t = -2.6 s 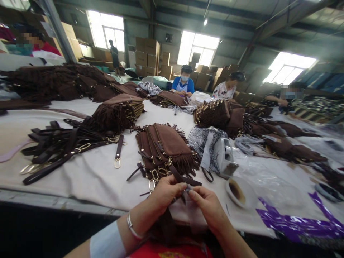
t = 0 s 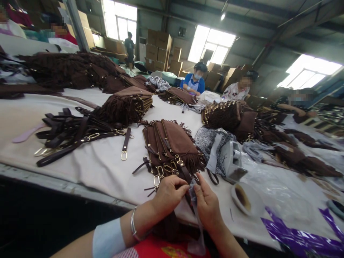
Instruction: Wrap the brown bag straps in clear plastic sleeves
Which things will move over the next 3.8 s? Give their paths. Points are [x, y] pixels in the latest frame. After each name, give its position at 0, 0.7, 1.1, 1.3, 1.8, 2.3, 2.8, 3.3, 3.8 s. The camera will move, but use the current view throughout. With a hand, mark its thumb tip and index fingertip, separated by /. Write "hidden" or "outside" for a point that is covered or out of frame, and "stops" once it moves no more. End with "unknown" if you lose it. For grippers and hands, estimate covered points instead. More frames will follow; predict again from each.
brown wrist strap with gold clasp: [187, 176] [186, 174] [188, 177] [188, 177] [187, 178] [187, 180] [187, 182] [188, 183] [187, 186]
left hand: [188, 187]/[189, 188] [186, 183]/[184, 186] [180, 178]/[180, 181] [185, 184]/[188, 185] [183, 184]/[184, 187] [184, 189]/[186, 192] [180, 178]/[179, 181] [180, 156]/[181, 161] [181, 159]/[180, 163]
right hand: [195, 186]/[197, 174] [189, 187]/[191, 176] [196, 189]/[190, 189] [197, 187]/[191, 179] [196, 188]/[192, 178] [194, 191]/[191, 178] [192, 190]/[192, 180] [192, 197]/[194, 181] [190, 182]/[191, 172]

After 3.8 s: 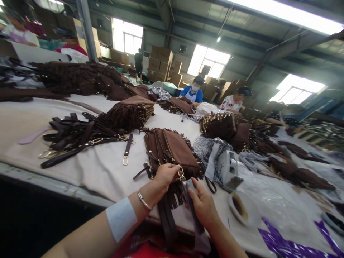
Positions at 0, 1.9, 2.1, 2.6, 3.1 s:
brown wrist strap with gold clasp: [187, 192] [184, 198] [183, 199] [178, 200] [164, 187]
clear plastic sleeve: [195, 217] [185, 201] [183, 202] [178, 202] [165, 180]
left hand: [181, 165]/[180, 169] [181, 166]/[179, 173] [181, 171]/[180, 179] [181, 178]/[181, 182] [168, 182]/[167, 184]
right hand: [190, 188]/[191, 178] [184, 184]/[183, 190] [181, 182]/[181, 188] [187, 179]/[180, 173] [169, 178]/[167, 177]

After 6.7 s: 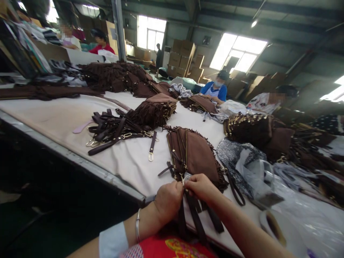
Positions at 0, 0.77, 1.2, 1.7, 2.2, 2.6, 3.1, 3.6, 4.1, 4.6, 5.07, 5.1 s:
brown wrist strap with gold clasp: [182, 188] [182, 189] [183, 192] [182, 194] [171, 211] [173, 213] [192, 199] [203, 211] stops
clear plastic sleeve: [185, 180] [185, 181] [185, 184] [185, 185] [171, 211] [173, 213] [192, 199] [203, 213] stops
left hand: [180, 190]/[180, 192] [181, 185]/[181, 190] [180, 183]/[182, 185] [182, 183]/[182, 186] [183, 187]/[181, 190] [185, 188]/[183, 194] [190, 191]/[196, 194] [195, 187]/[196, 190] [190, 193]/[191, 194] [194, 187]/[196, 188] [192, 191]/[194, 192] [193, 191]/[194, 192]
right hand: [185, 184]/[189, 191] [184, 184]/[188, 192] [189, 189]/[189, 193] unknown

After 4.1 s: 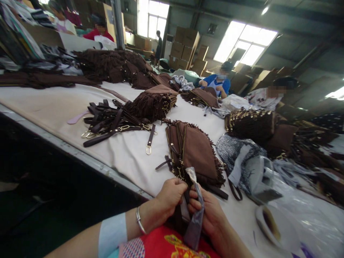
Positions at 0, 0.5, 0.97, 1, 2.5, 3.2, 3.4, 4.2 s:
left hand: [187, 188]/[188, 188] [191, 181]/[193, 183] [189, 185]/[191, 186] [190, 186]/[191, 187] [195, 185]/[195, 187] [196, 184]/[192, 186] [195, 179]/[193, 186] [194, 171]/[196, 180]

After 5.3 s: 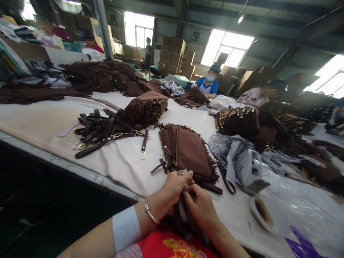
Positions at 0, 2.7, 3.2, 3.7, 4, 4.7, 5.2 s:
brown wrist strap with gold clasp: [186, 192] hidden hidden [227, 193] [225, 203] [211, 220] [211, 220]
clear plastic sleeve: [185, 188] hidden hidden [230, 193] [228, 203] [214, 224] [214, 224]
clear plastic sleeve: hidden [285, 197] [291, 202] [297, 211] [214, 188] [196, 195] [195, 194]
right hand: [185, 191]/[186, 195] [269, 186]/[271, 182] [272, 193]/[274, 190] [294, 205]/[291, 211] [214, 191]/[209, 194] [195, 185]/[196, 190] [198, 185]/[196, 188]

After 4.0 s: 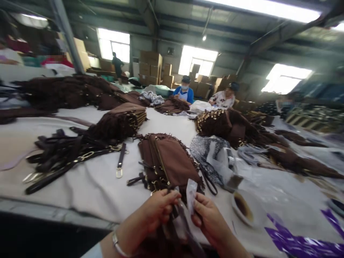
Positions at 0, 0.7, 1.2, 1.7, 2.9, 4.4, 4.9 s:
brown wrist strap with gold clasp: [183, 217] [168, 242] stops
clear plastic sleeve: [183, 217] [166, 248] stops
clear plastic sleeve: [191, 196] [174, 208] [173, 208] [174, 217] [175, 223] stops
brown wrist strap with gold clasp: hidden [163, 196] [163, 197] [162, 203] [163, 208] [163, 214] [164, 215]
left hand: [179, 193]/[177, 198] [176, 201]/[171, 198] [176, 203]/[173, 198] [166, 192]/[167, 200] [167, 199]/[167, 202] [173, 199]/[167, 203] [173, 197]/[166, 199]
right hand: [190, 200]/[187, 204] [173, 198]/[175, 202] [174, 197]/[174, 200] [175, 214]/[177, 219] [176, 220]/[177, 224] stops

